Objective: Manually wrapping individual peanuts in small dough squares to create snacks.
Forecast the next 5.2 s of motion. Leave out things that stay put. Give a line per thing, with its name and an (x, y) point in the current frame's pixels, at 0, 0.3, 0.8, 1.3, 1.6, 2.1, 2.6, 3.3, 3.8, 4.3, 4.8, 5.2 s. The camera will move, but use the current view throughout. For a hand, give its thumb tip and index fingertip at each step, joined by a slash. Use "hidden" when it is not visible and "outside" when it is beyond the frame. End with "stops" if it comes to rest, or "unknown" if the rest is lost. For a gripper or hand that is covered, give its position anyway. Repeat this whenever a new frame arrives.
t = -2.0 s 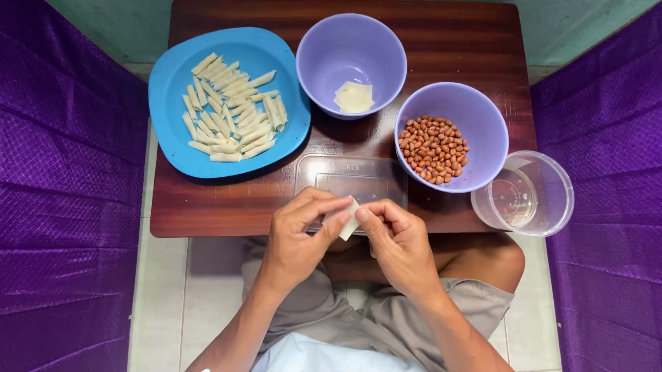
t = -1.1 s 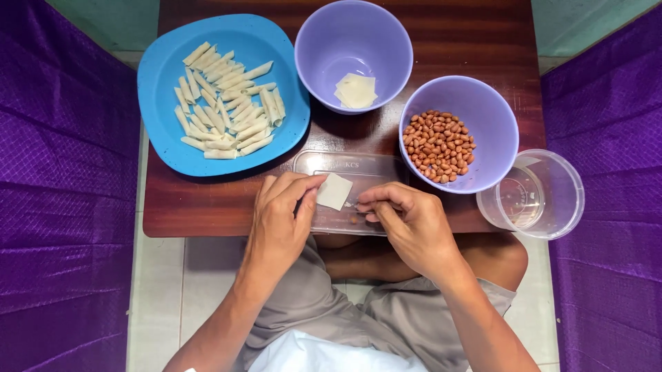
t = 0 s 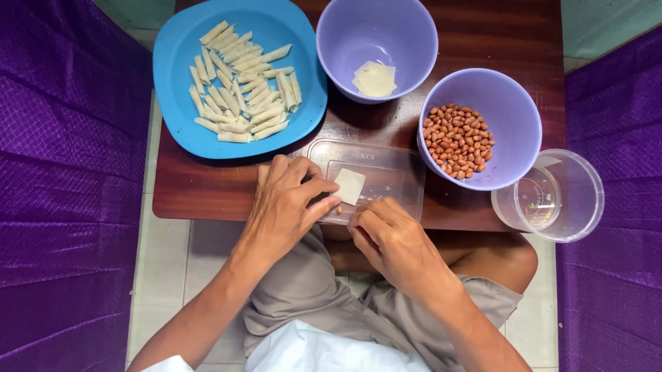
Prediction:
single reddish peanut: (339, 210) (340, 206) (349, 202) (358, 198) (364, 196) hidden hidden hidden hidden hidden hidden hidden
left hand: (337, 200)/(336, 191) (340, 199)/(334, 191) (329, 193)/(336, 188) (327, 192)/(335, 186) (336, 199)/(339, 195) (345, 196)/(346, 198) (347, 197)/(348, 196) (346, 195)/(345, 195) stops
right hand: (350, 224)/(357, 230) (339, 216)/(340, 210) (326, 218)/(328, 216) (330, 207)/(328, 205) (367, 199)/(365, 198) (356, 194)/(357, 193) (358, 194)/(353, 192) (354, 197)/(354, 191) (357, 190)/(354, 190) stops

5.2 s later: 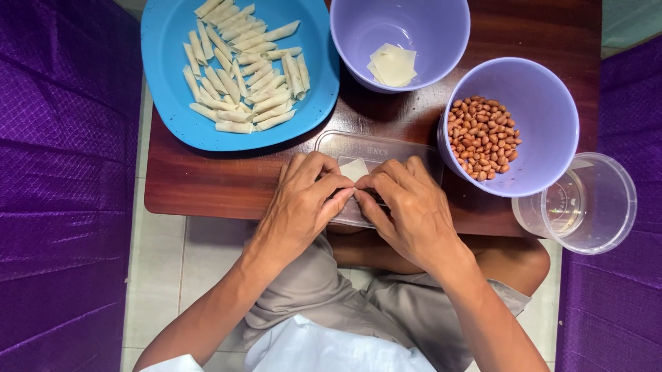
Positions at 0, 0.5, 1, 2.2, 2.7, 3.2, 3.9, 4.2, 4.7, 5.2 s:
small white dough square: (355, 173) (355, 172) (356, 171) (359, 165) (360, 163) (364, 183) (402, 199) (402, 199) (393, 197) (395, 206)
left hand: (351, 193)/(350, 191) (352, 192)/(352, 189) (352, 191)/(353, 186) (351, 175)/(347, 176) (350, 175)/(348, 172) (336, 167)/(349, 154) (405, 204)/(405, 196) (409, 213)/(402, 210) (402, 208)/(395, 205) (405, 220)/(397, 210)
right hand: (361, 190)/(362, 187) (360, 186)/(361, 186) (360, 187)/(360, 186) (363, 177)/(361, 177) (364, 174)/(363, 174) (376, 179)/(367, 183) (426, 198)/(397, 193) (410, 221)/(407, 198) (405, 223)/(422, 208) (399, 224)/(414, 206)

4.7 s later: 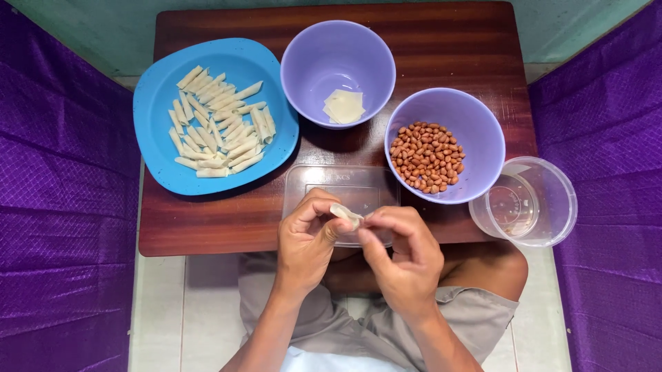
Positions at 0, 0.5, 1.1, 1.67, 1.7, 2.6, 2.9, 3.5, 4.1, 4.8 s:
small white dough square: (346, 215) (348, 223) (352, 221) (374, 223) (379, 223) (491, 234) (487, 232) (492, 234) (495, 241) (485, 240)
left hand: (352, 224)/(349, 222) (355, 233)/(351, 226) (357, 233)/(356, 228) (383, 234)/(384, 224) (386, 235)/(387, 226) (491, 241)/(489, 245) (487, 239)/(487, 244) (492, 243)/(491, 246) (495, 247)/(495, 253) (484, 246)/(485, 253)
right hand: (363, 238)/(373, 222) (355, 239)/(364, 221) (362, 236)/(364, 227) (388, 234)/(390, 226) (392, 235)/(394, 226) (563, 225)/(525, 222) (567, 226)/(531, 224) (600, 280)/(529, 244) (568, 278)/(516, 241) (529, 251)/(545, 249)

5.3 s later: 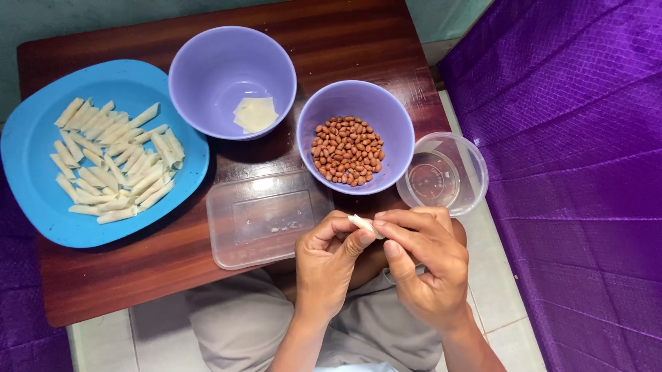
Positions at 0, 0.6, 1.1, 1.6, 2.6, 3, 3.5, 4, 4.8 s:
small white dough square: (363, 225) (358, 235) (358, 242) (349, 251) (348, 253) (307, 251) (117, 216) (112, 205) (135, 207)
left hand: (371, 236)/(370, 232) (370, 246)/(361, 244) (369, 254)/(361, 244) (359, 261)/(357, 247) (357, 265)/(353, 252) (317, 262)/(314, 250) (112, 248)/(107, 236) (100, 231)/(93, 219) (55, 221)/(63, 208)
right hand: (384, 246)/(376, 229) (371, 256)/(371, 245) (369, 260)/(373, 245) (362, 258)/(367, 248) (359, 262)/(367, 247) (321, 258)/(319, 247) (127, 215)/(131, 211) (182, 197)/(157, 191) (133, 191)/(137, 197)

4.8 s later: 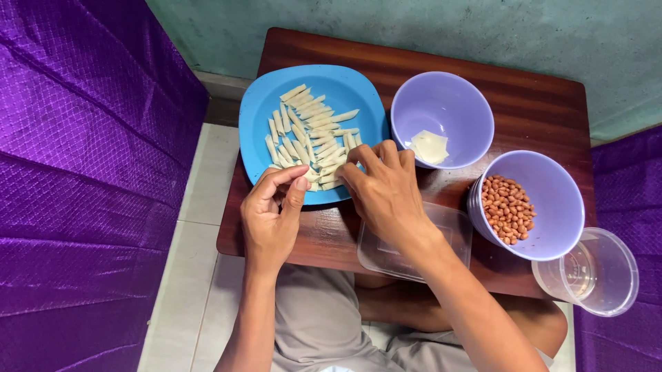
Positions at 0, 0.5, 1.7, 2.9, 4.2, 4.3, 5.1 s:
small white dough square: hidden hidden (434, 153) (438, 245) (438, 251) (438, 257) (425, 244)
left hand: (308, 177)/(312, 167) (310, 178)/(313, 164) (420, 133)/(430, 137) (438, 250)/(439, 235) (437, 250)/(440, 230) (439, 257)/(441, 236) (423, 241)/(433, 224)
right hand: (346, 172)/(346, 178) (345, 173)/(347, 179) (500, 205)/(503, 157) (445, 255)/(453, 231) (448, 257)/(449, 235) (447, 260)/(448, 236) (428, 244)/(430, 215)

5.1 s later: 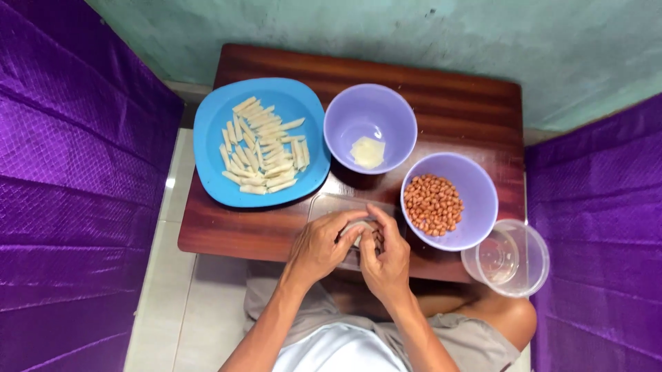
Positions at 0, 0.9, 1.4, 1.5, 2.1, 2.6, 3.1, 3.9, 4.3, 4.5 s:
small white dough square: (361, 231) (356, 230) (361, 233) (364, 230) (368, 237) (367, 242) stops
purple bowl of peanuts: (449, 202) (449, 202) (449, 202) (449, 202) (449, 202) (454, 200) (452, 188) (456, 184) stops
left hand: (357, 228)/(367, 214) (348, 231)/(356, 221) (355, 234)/(362, 222) (359, 235)/(363, 225) (367, 234)/(369, 226) (425, 228)/(427, 214) (427, 218)/(430, 205) (438, 207)/(438, 200) (427, 200)/(435, 192) (426, 199)/(434, 191)
right hand: (367, 232)/(366, 206) (364, 236)/(367, 224) (364, 235)/(370, 216) (364, 231)/(371, 214) (384, 241)/(382, 229) (431, 227)/(427, 187) (486, 182)/(471, 172) (438, 196)/(437, 176) (483, 177)/(468, 166) (477, 192)/(471, 190)

